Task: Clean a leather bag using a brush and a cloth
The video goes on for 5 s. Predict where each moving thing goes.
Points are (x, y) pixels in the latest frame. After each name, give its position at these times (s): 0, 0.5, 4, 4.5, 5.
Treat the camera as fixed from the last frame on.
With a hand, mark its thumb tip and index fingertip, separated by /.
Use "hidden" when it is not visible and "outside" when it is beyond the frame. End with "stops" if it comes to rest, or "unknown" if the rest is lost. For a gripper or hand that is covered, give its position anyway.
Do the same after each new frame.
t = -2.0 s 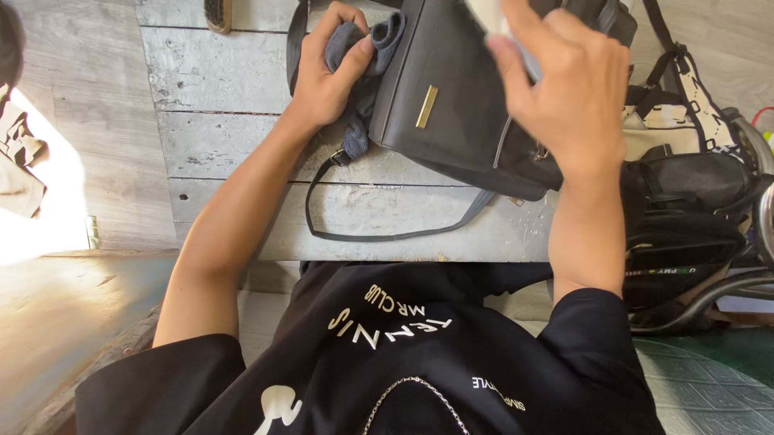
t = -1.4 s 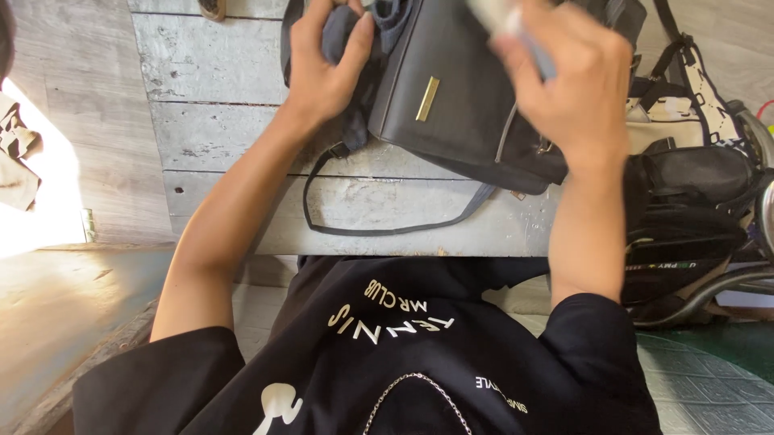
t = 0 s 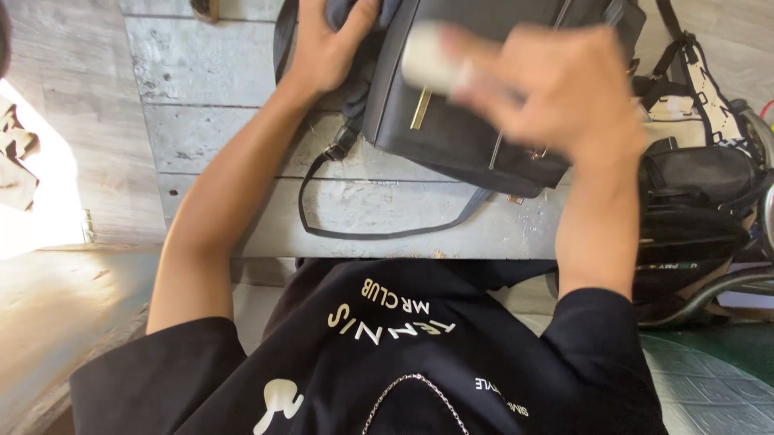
black leather bag: (476, 88) (473, 86) hidden hidden (501, 83)
white brush with grey bristles: (450, 69) (478, 3) (415, 65) (450, 71) outside
dark blue-grey cloth: hidden (361, 22) hidden hidden (477, 33)
right hand: (462, 76)/(469, 51) (450, 25)/outside (392, 128)/(424, 46) (465, 74)/(480, 27) (559, 4)/outside

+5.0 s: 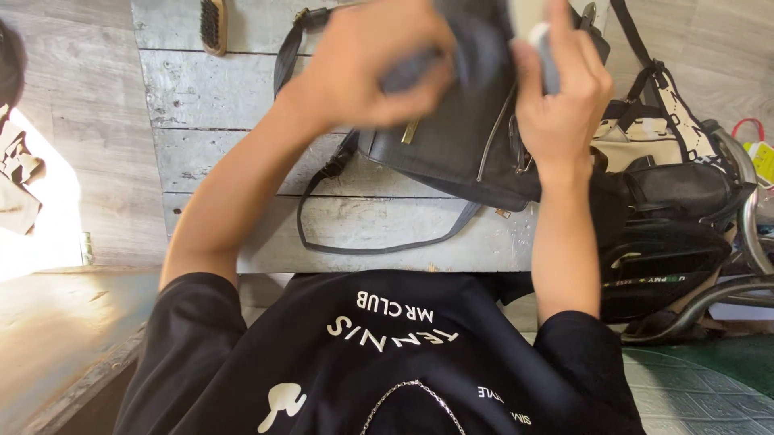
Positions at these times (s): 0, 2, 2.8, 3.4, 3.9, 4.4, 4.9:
black leather bag: (478, 103) (472, 90) (465, 96) (481, 92) (476, 94) (480, 83) (473, 105)
white brush with grey bristles: (537, 30) (575, 5) (451, 32) (567, 3) (468, 88) (486, 123) (596, 35)
dark blue-grey cloth: (453, 60) hidden (360, 9) outside (371, 24) (469, 45) (414, 23)
right hand: (524, 36)/outside (567, 14)/outside (469, 52)/(472, 38) (565, 12)/outside (487, 80)/(503, 69) (500, 119)/(510, 112) (597, 47)/(608, 6)

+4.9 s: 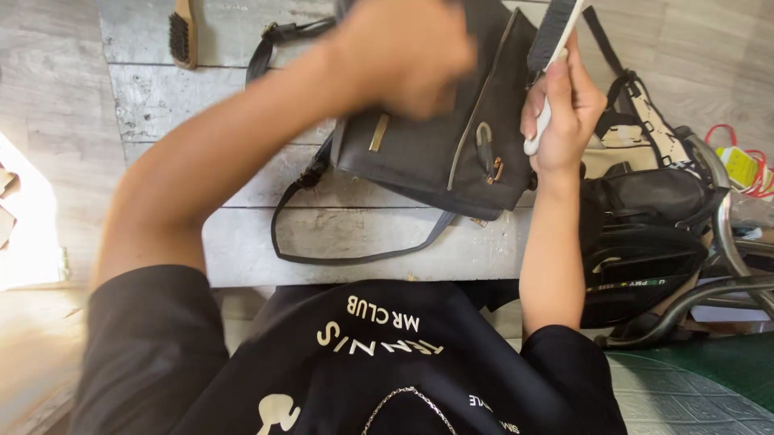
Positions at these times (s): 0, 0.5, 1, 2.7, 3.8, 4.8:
black leather bag: (441, 118) (431, 109) (432, 113) (434, 100) hidden (437, 101)
white brush with grey bristles: (554, 51) (486, 42) (406, 33) outside (496, 66) (506, 75)
dark blue-grey cloth: (374, 42) (332, 25) (333, 36) (329, 20) hidden (391, 44)
left hand: (445, 92)/(436, 68) (351, 18)/(351, 19) (351, 26)/(349, 20) (346, 11)/(341, 17) unknown

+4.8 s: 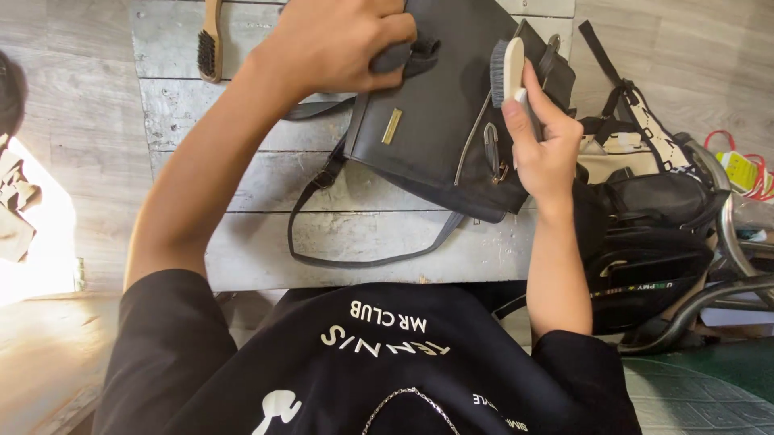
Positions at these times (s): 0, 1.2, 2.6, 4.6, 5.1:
black leather bag: (447, 109) (453, 105) (467, 88) (473, 118) (467, 91)
white brush with grey bristles: (512, 85) (527, 88) (478, 141) (574, 76) (445, 165)
dark blue-grey cloth: (405, 57) (416, 71) (433, 29) (425, 14) (396, 31)
left hand: (397, 103)/(399, 66) (420, 86)/(407, 63) (436, 55)/(423, 20) (498, 105)/(497, 73) (404, 38)/(392, 25)
right hand: (511, 105)/(528, 65) (525, 107)/(537, 72) (489, 154)/(482, 132) (567, 92)/(592, 64) (460, 163)/(470, 125)

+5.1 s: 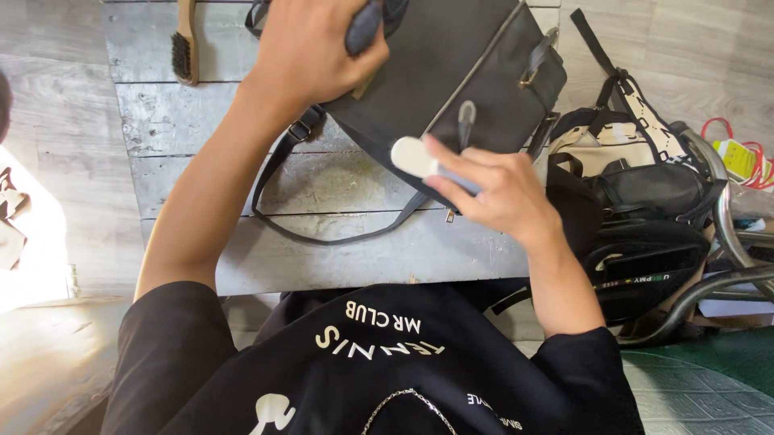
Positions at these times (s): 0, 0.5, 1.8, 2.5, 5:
black leather bag: (445, 87) (454, 106) (453, 92) (441, 95) hidden
white brush with grey bristles: (427, 164) (415, 219) (467, 147) (583, 129) (493, 189)
dark blue-grey cloth: (368, 27) hidden (395, 75) (351, 95) hidden
left hand: (376, 34)/(363, 21) (475, 83)/(482, 31) (393, 95)/(374, 72) (452, 166)/(435, 134) unknown
right hand: (442, 161)/(450, 122) (435, 216)/(426, 189) (471, 159)/(479, 124) (576, 144)/(606, 115) (501, 203)/(508, 172)

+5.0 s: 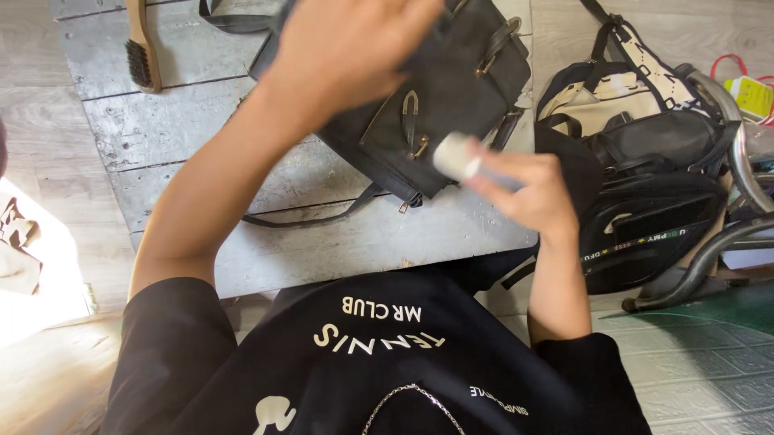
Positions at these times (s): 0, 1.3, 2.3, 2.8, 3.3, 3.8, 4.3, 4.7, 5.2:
black leather bag: hidden (381, 78) (365, 72) (369, 82) (377, 81) (370, 67) stops
white brush with grey bristles: (469, 163) (523, 46) (352, 77) (450, 24) (447, 19) (339, 148) (358, 161) (353, 120) (315, 136)
dark blue-grey cloth: hidden (253, 53) (254, 101) (310, 92) (278, 156) (278, 44) (280, 49) stops
right hand: (480, 176)/(482, 142) (493, 68)/(520, 52) (369, 100)/(370, 91) (457, 18)/outside (453, 23)/outside (358, 152)/(350, 117) (365, 176)/(363, 133) (361, 141)/(363, 96) (334, 161)/(320, 118)

